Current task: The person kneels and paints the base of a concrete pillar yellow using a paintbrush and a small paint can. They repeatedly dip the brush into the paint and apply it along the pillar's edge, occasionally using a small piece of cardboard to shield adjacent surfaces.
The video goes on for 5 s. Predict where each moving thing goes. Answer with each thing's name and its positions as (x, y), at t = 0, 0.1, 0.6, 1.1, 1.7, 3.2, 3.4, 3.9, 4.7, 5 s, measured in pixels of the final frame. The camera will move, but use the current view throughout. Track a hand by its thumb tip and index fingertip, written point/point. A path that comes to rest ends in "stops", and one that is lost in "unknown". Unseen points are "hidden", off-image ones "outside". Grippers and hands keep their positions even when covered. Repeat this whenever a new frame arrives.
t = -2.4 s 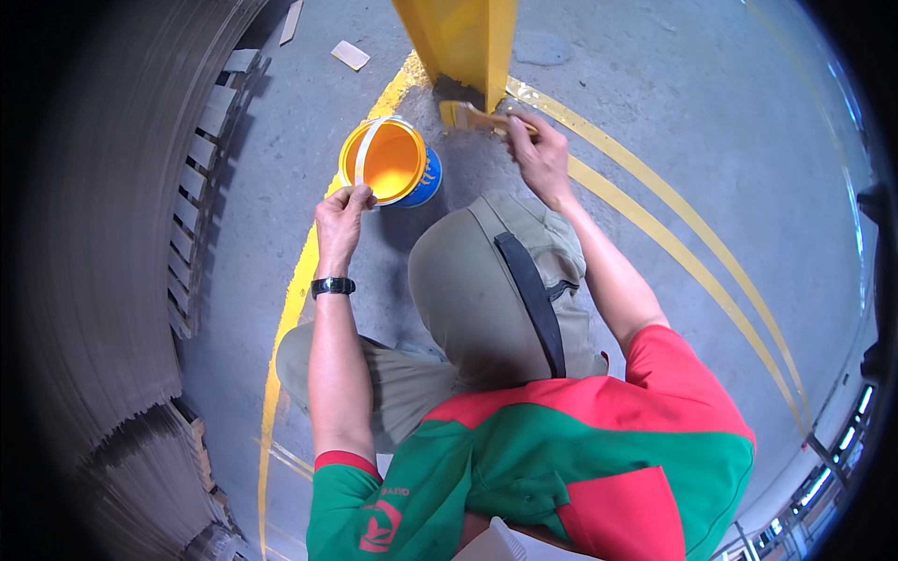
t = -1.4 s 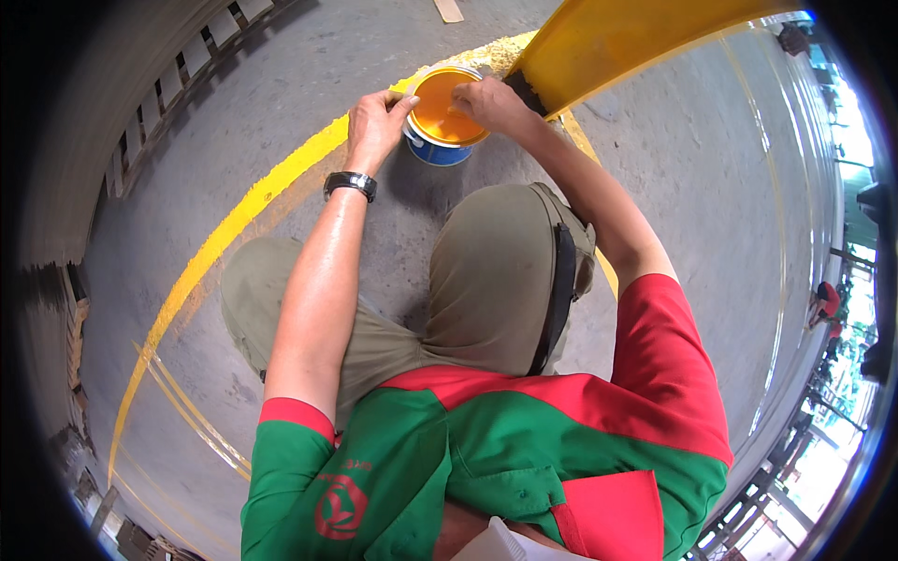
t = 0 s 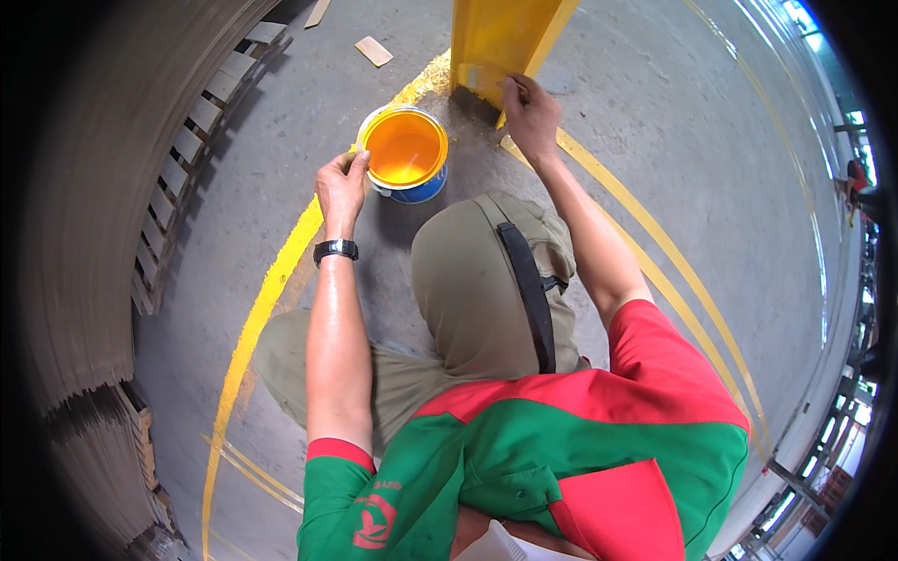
wooden-handled paintbrush: (490, 79) (488, 71) (486, 65) (484, 47) (467, 70) outside (476, 56) hidden hidden hidden
left hand: (366, 152)/(357, 158) (368, 152)/(358, 157) (372, 152)/(364, 156) (376, 156)/(370, 160) (387, 147)/(380, 153) (392, 140)/(386, 145) stops
right hand: (507, 83)/(508, 78) (494, 71)/(497, 65) (489, 57)/(493, 58) (509, 50)/(500, 54) (470, 65)/(473, 61) outside (486, 51)/(485, 52) unknown

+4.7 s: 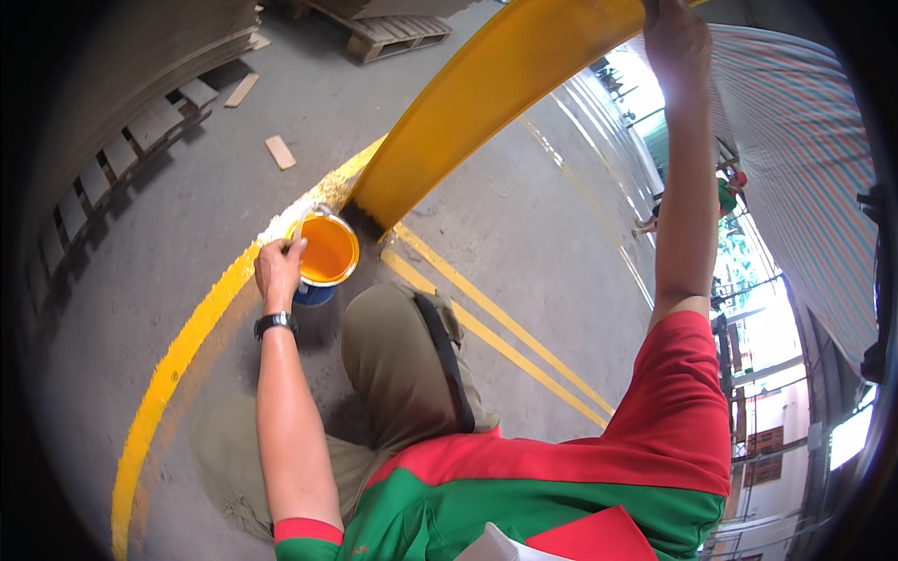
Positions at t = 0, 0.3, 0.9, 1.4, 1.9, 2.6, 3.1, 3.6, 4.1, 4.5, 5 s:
wooden-handled paintbrush: (549, 50) (553, 49) (641, 3) (523, 91) (624, 12) (513, 78) outside outside (534, 36) outside (507, 55)
right hand: outside (551, 75)/(542, 55) outside/(662, 7) (495, 117)/(497, 110) (633, 9)/(638, 7) (510, 77)/(516, 71) (589, 27)/(571, 1) outside (522, 66)/(515, 47) outside (494, 83)/(493, 73)

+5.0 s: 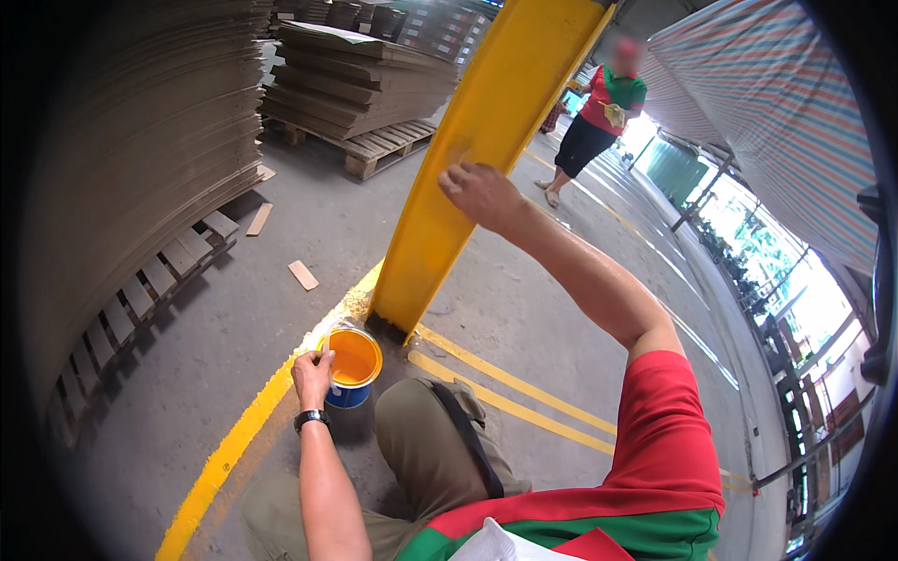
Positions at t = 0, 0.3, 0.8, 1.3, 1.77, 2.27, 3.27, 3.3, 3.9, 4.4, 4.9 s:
wooden-handled paintbrush: (459, 160) (431, 133) (403, 204) (386, 257) (380, 270) (374, 285) (374, 338) (372, 342) (422, 219) (457, 138) (385, 270)
right hand: (455, 189)/(453, 180) (433, 129)/(438, 126) (470, 70)/(469, 62) (385, 259)/(392, 257) (425, 190)/(426, 180) (381, 285)/(381, 278) (389, 329)/(388, 324) (393, 329)/(391, 325) (441, 218)/(443, 209) (456, 158)/(453, 141) (387, 274)/(389, 270)

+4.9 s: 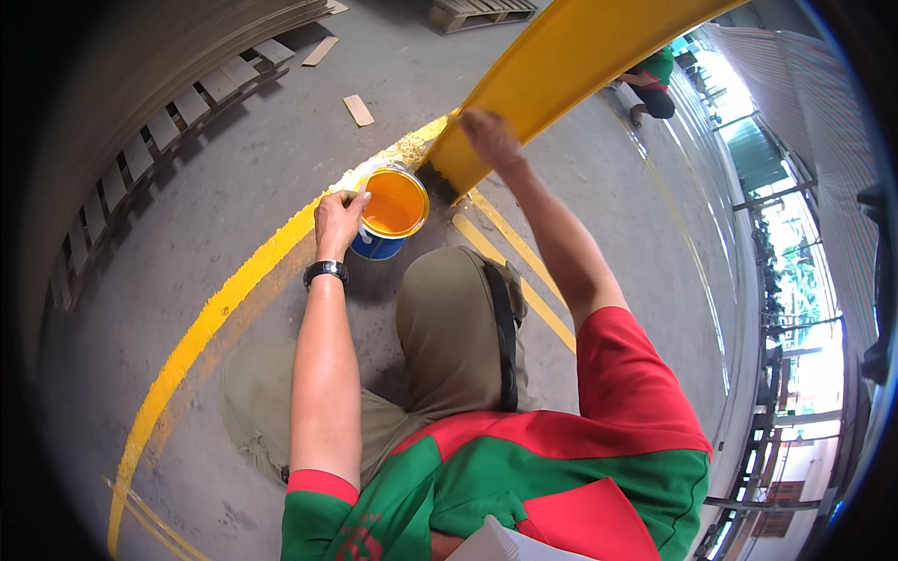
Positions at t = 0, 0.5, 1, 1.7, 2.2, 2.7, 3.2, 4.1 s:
blue can of yellow paint with white handle: (389, 210) (391, 210) (389, 209) (388, 213) (389, 209) (397, 203) (386, 225) (702, 206)
wooden-handled paintbrush: (457, 118) (442, 137) (427, 156) outside (500, 128) (446, 185) (481, 190) (707, 238)
left hand: (367, 194)/(356, 201) (368, 195)/(357, 201) (366, 194)/(353, 202) (364, 197)/(360, 209) (375, 205)/(367, 220) (391, 214)/(386, 228) (379, 251)/(378, 261) (711, 216)/(698, 232)
right hand: (458, 123)/(463, 119) (584, 17)/(588, 6) (430, 162)/(433, 157) outside (500, 144)/(503, 133) (487, 174)/(476, 180) (533, 182)/(518, 188) (718, 231)/(700, 232)

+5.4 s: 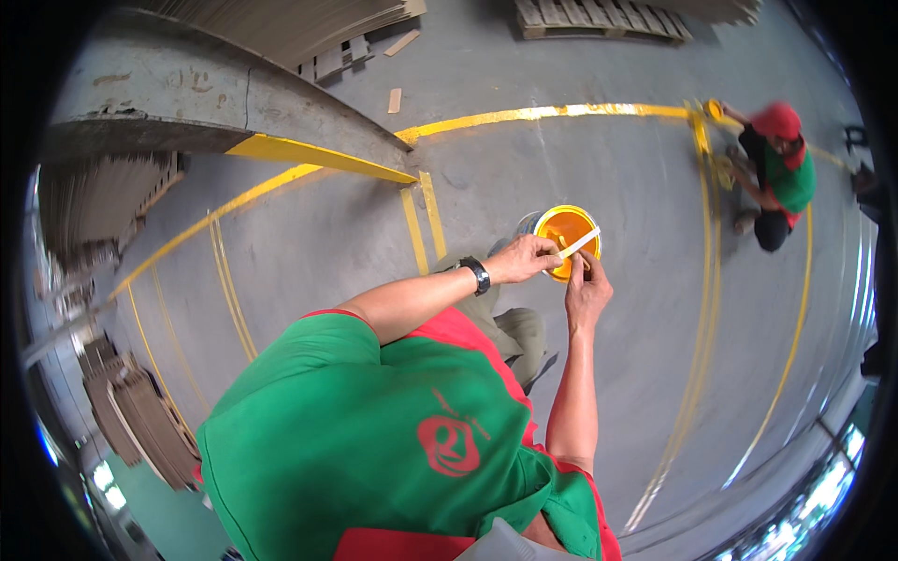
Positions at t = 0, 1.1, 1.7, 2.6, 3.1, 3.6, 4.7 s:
blue can of yellow paint with white handle: (563, 241) (491, 131) (449, 151) (464, 179) (470, 194) stops
wooden-handled paintbrush: (567, 248) (513, 126) (456, 139) (466, 170) (471, 183) hidden (474, 178)
left hand: (559, 262)/(553, 265) (508, 144)/(509, 147) (457, 164)/(471, 164) (469, 202)/(480, 198) (473, 225)/(483, 227) (419, 122)/(411, 126) (397, 114)/(396, 127)
right hand: (580, 258)/(581, 253) (517, 123)/(514, 120) (458, 132)/(453, 135) (467, 166)/(464, 167) (468, 178)/(465, 181) (470, 192)/(468, 196) (474, 175)/(475, 177)

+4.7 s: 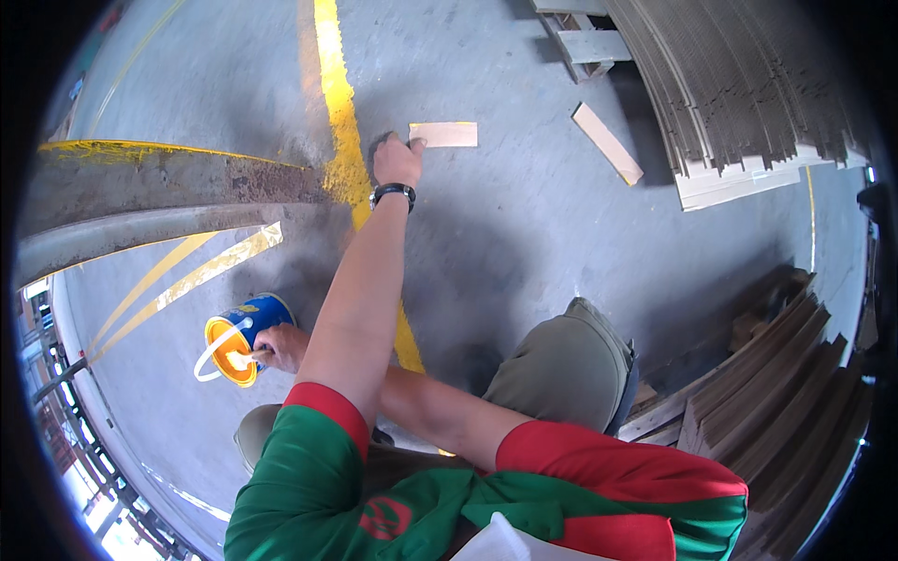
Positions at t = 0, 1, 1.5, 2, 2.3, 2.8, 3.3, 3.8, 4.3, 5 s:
wooden-handled paintbrush: (251, 358) (247, 352) (247, 326) (250, 332) (252, 332) (254, 327) (250, 316) stops
small cardboard strip with yellow-stained edge: (443, 135) (469, 135) (171, 284) hidden hidden hidden hidden hidden hidden hidden
left hand: (424, 142)/(398, 143) (428, 150)/(421, 141) (121, 344)/(113, 313) unknown
right hand: (255, 357)/(260, 352) (243, 360)/(254, 354) (242, 330)/(243, 316) (248, 331)/(252, 318) (253, 332)/(258, 320) (258, 323)/(263, 311) (254, 311)/(259, 302) stops

